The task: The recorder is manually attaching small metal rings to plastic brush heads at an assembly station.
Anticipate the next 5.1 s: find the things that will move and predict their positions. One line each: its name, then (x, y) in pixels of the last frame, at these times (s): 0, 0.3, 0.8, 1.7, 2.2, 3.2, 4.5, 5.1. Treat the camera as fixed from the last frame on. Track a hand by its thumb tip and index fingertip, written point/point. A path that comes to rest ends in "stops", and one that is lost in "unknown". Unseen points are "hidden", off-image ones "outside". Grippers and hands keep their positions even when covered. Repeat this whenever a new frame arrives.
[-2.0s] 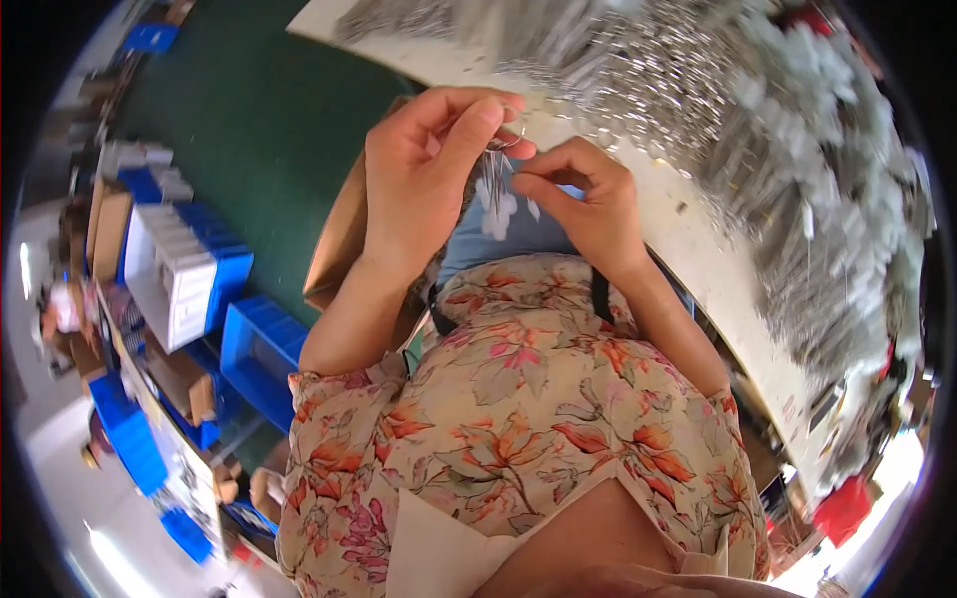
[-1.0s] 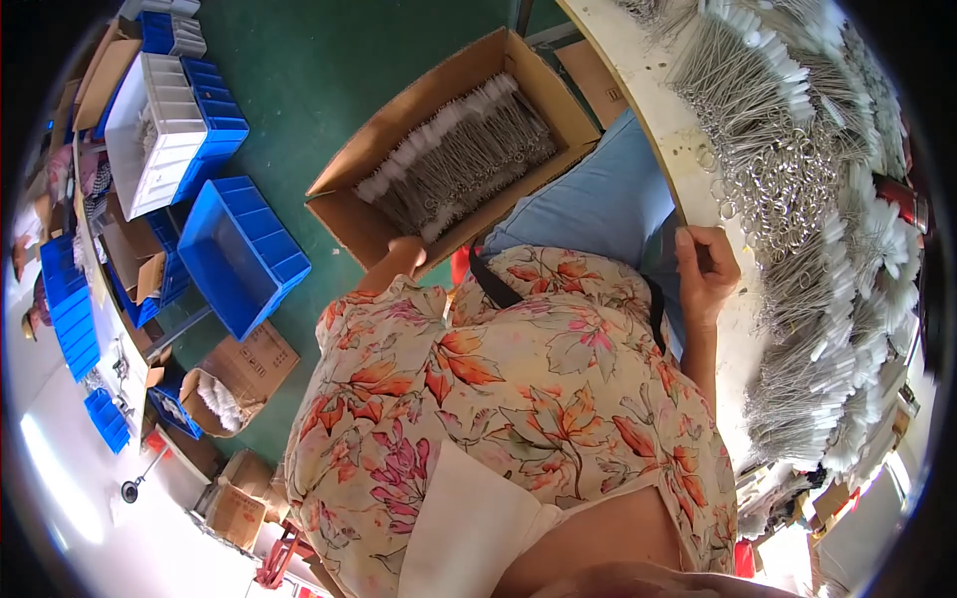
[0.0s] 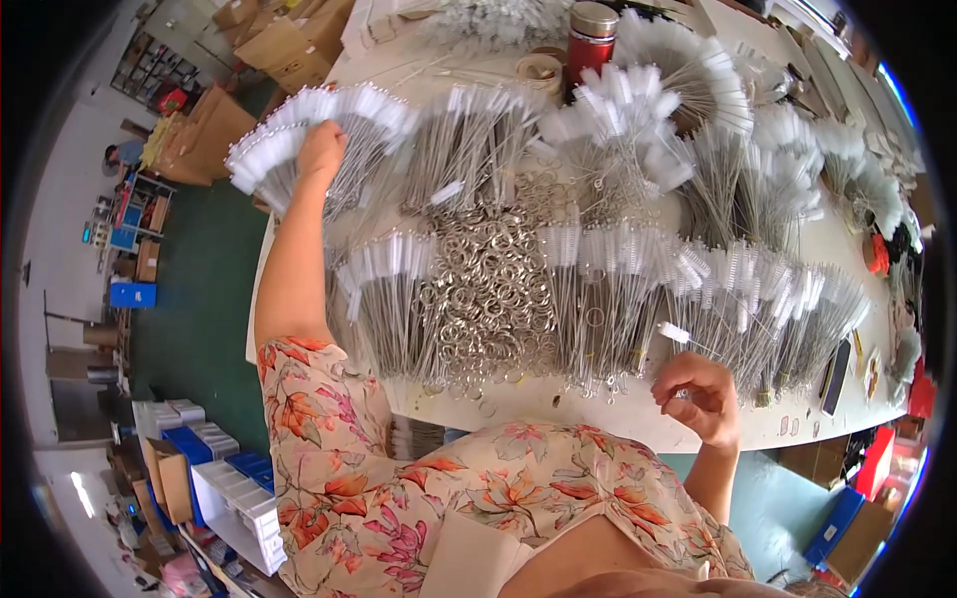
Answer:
bunch of white-tipped wire brushes: hidden (340, 113) (440, 88) (307, 176) (315, 256) (313, 331) (562, 379) (608, 449)
left hand: (340, 131)/(334, 125) (351, 136)/(344, 136) (438, 107)/(428, 114) (294, 199)/(305, 184) (317, 281)/(336, 280) (322, 356)/(339, 348) (506, 374)/(473, 335) (574, 441)/(578, 421)
right hand: (669, 409)/(659, 390) (676, 374)/(671, 362) (668, 168)/(672, 171) (827, 186)/(823, 190) (796, 199)/(801, 203) (718, 159)/(730, 153) (585, 329)/(559, 334) (591, 441)/(581, 445)

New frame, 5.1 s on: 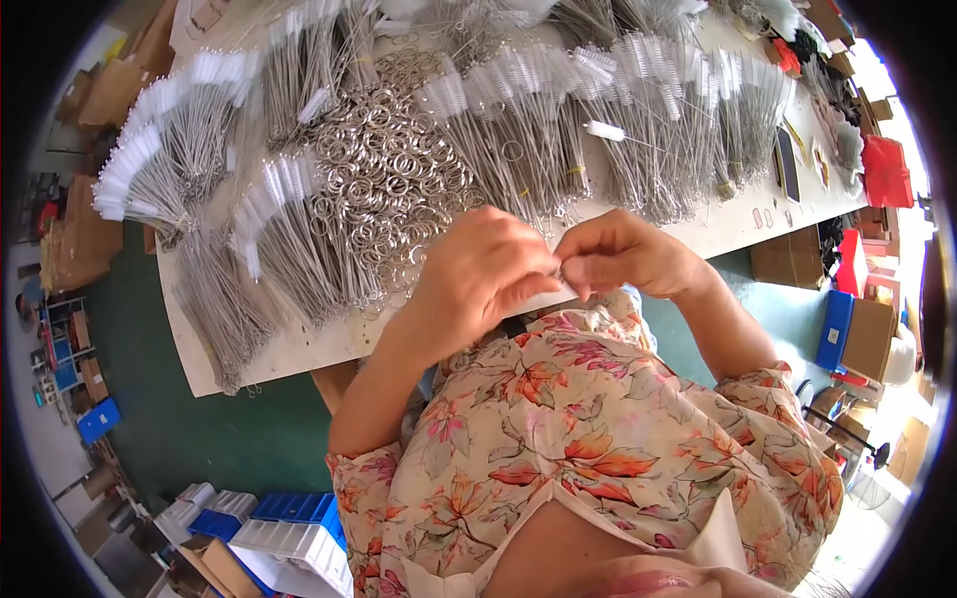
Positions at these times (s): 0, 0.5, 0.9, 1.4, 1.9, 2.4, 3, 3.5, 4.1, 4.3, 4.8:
bunch of white-tipped wire brushes: (595, 278) (641, 246) (532, 220) (504, 261) (525, 220) (484, 266) (543, 261) (540, 256) (541, 260) (537, 268) (537, 268)
small metal ring: hidden (479, 118) (489, 173) (456, 240) (433, 255) (437, 257) (462, 276) (462, 298) stops
bunch of thin wire brushes: hidden hidden hidden hidden hidden hidden hidden (203, 321) (191, 269) (245, 249) (239, 232)
left hand: (552, 286)/(544, 256) (479, 122)/(469, 118) (460, 161)/(470, 159) (436, 219)/(449, 200) (439, 273)/(430, 226) (424, 268)/(416, 224) (384, 269)/(383, 243) (206, 319)/(205, 325) (216, 284)/(222, 268) (269, 256)/(268, 255) (267, 247)/(260, 253)
right hand: (571, 278)/(561, 293) (586, 242)/(584, 237) (521, 186)/(504, 189) (480, 251)/(472, 241) (482, 292)/(457, 279) (464, 258)/(452, 250) (485, 269)/(480, 262) (493, 289)/(482, 288) (497, 272)/(492, 265) (492, 166)/(487, 155) (462, 137)/(469, 123)

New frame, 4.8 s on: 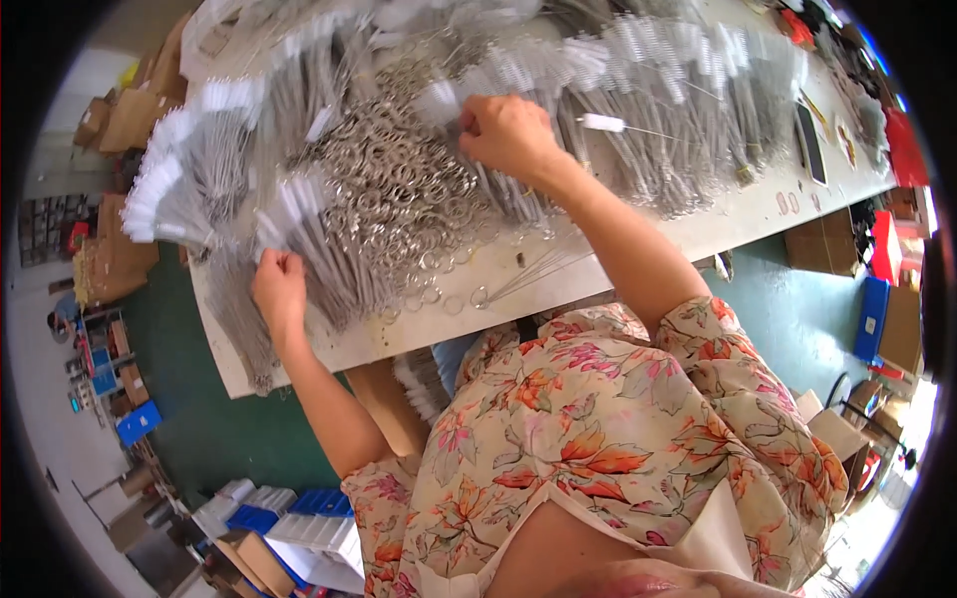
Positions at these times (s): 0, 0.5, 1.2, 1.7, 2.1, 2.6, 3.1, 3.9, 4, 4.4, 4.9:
bunch of white-tipped wire brushes: (550, 266) (550, 266) (550, 266) (550, 266) (550, 266) (550, 266) (553, 260) (558, 248) (547, 265) (527, 287) (501, 257)
small metal ring: (478, 298) (478, 298) (478, 298) (478, 298) (478, 298) (478, 298) (474, 297) (466, 296) (461, 303) (479, 295) (440, 260)
bunch of thin wire brushes: (266, 242) (203, 233) (241, 263) (306, 215) (429, 150) (480, 193) (513, 303) (467, 282) (475, 291) (454, 291) (477, 276)
left hand: (293, 254)/(287, 260) (220, 257)/(212, 238) (263, 290)/(277, 272) (335, 235)/(351, 217) (464, 160)/(460, 140) (420, 243)/(290, 194) (494, 310)/(480, 285) (415, 282)/(410, 259) (411, 289)/(417, 269) (422, 292)/(432, 268) (425, 288)/(405, 245)
right hand: (469, 138)/(476, 124) (617, 112)/(621, 92) (772, 34)/(767, 32) (808, 13)/(808, 13) (459, 195)/(428, 140) (473, 164)/(462, 185) (490, 289)/(499, 305) (483, 294)/(477, 289) (473, 309)/(468, 301) (483, 297)/(477, 300) (466, 266)/(455, 269)

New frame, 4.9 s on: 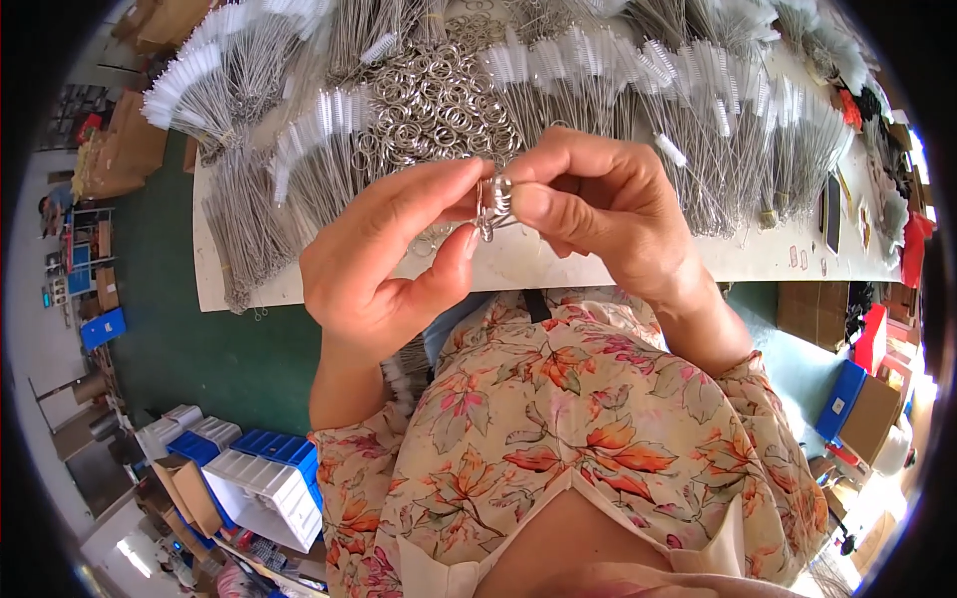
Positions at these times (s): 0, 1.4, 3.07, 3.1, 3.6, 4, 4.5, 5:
bunch of white-tipped wire brushes: (538, 217) (519, 197) (383, 365) (394, 359) hidden hidden hidden hidden
small metal ring: (481, 199) (477, 157) hidden hidden hidden hidden hidden hidden
bunch of thin wire brushes: (531, 217) (530, 195) (375, 375) (387, 367) hidden hidden hidden hidden
bunch of white-tipped wire brushes: hidden hidden hidden hidden hidden hidden (255, 29) outside
left hand: (466, 217)/(465, 161) (477, 159)/(485, 109) (408, 324)/(407, 326) (418, 325)/(417, 325) (459, 364)/(454, 362) (280, 284)/(297, 270) (261, 41)/(255, 42) outside
right hand: (526, 200)/(508, 203) (523, 170)/(511, 186) (484, 281)/(478, 279) (483, 287)/(478, 284) (481, 284)/(475, 280) (499, 260)/(491, 255) (576, 210)/(572, 202) (540, 191)/(534, 183)

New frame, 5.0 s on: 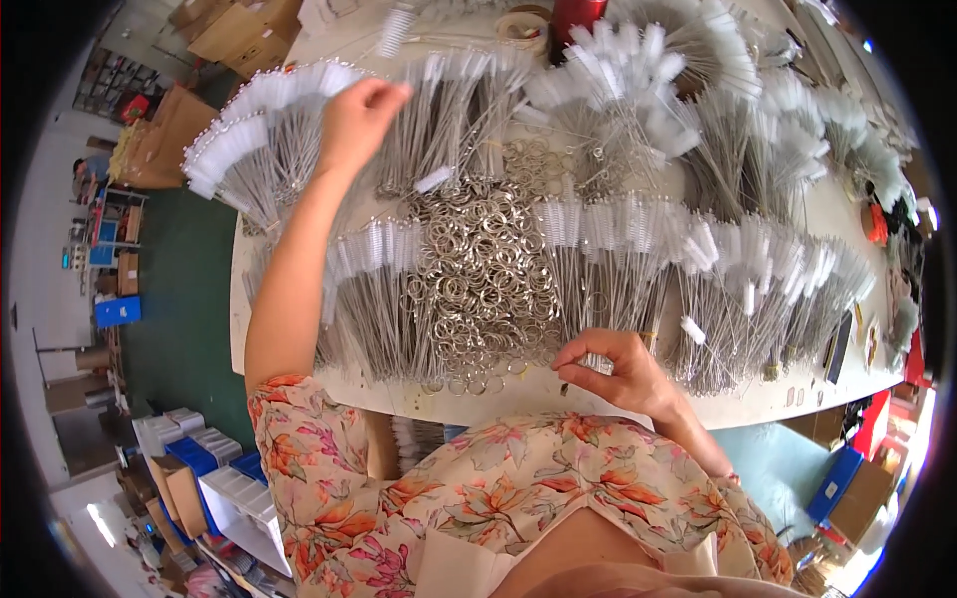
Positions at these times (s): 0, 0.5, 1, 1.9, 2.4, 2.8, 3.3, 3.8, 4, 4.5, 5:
bunch of white-tipped wire brushes: (380, 63) (442, 98) (419, 88) (351, 155) (322, 278) (334, 304) (347, 318) (346, 341) (357, 334) (452, 396) (703, 376)
left hand: (405, 89)/(391, 96) (446, 122)/(438, 131) (428, 108)/(430, 112) (371, 198)/(385, 182) (325, 307)/(348, 300) (341, 326)/(360, 317) (356, 344)/(377, 332) (359, 362)/(377, 352) (376, 355)/(398, 343) (486, 320)/(481, 320) (526, 393)/(529, 377)
right hand: (567, 373)/(562, 363) (681, 151)/(678, 148) (616, 114)/(625, 110) (737, 21)/(725, 27) (758, 150)/(767, 150) (790, 121)/(797, 121) (717, 107)/(722, 103) (730, 110)/(737, 106) (761, 43)/(749, 51) (582, 332)/(555, 293) (652, 385)/(658, 384)

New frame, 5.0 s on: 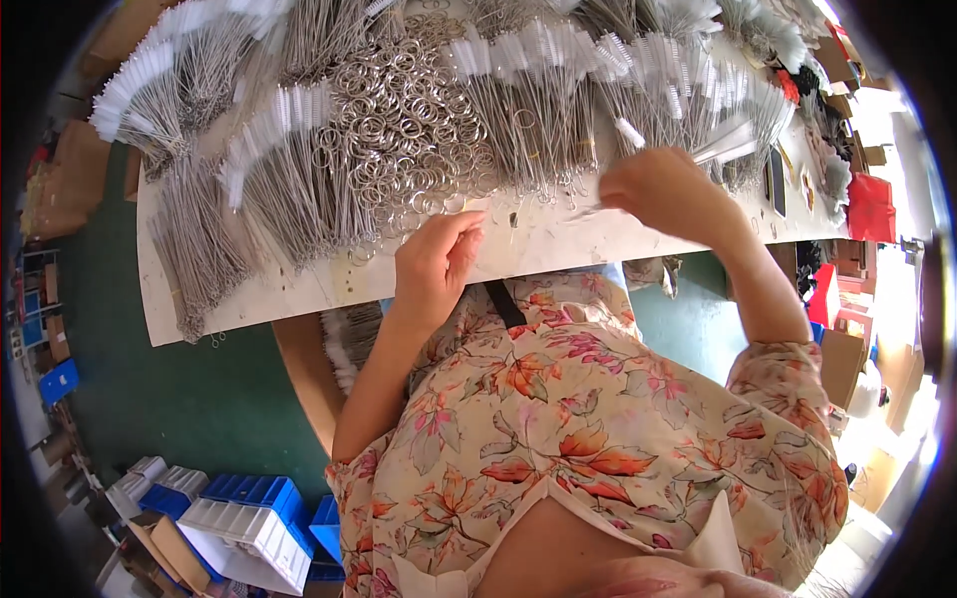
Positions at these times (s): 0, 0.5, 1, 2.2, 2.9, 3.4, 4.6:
bunch of white-tipped wire brushes: (665, 176) (589, 272) (617, 217) (511, 200) (552, 232) stops
small metal ring: hidden hidden (551, 108) (469, 176) (473, 233) (467, 259) (472, 254)
thin wire brush: hidden hidden hidden hidden hidden (201, 213) (290, 164)
left hand: (478, 233)/(477, 213) (550, 271)/(555, 256) (524, 122)/(520, 115) (449, 202)/(450, 151) (370, 215)/(373, 184) (209, 207)/(203, 217) (305, 189)/(317, 183)
right hand: (615, 201)/(621, 200) (567, 260)/(565, 278) (587, 179)/(579, 182) (494, 190)/(481, 184) (493, 237)/(496, 231) (495, 261)/(491, 251) (541, 72)/(536, 73)

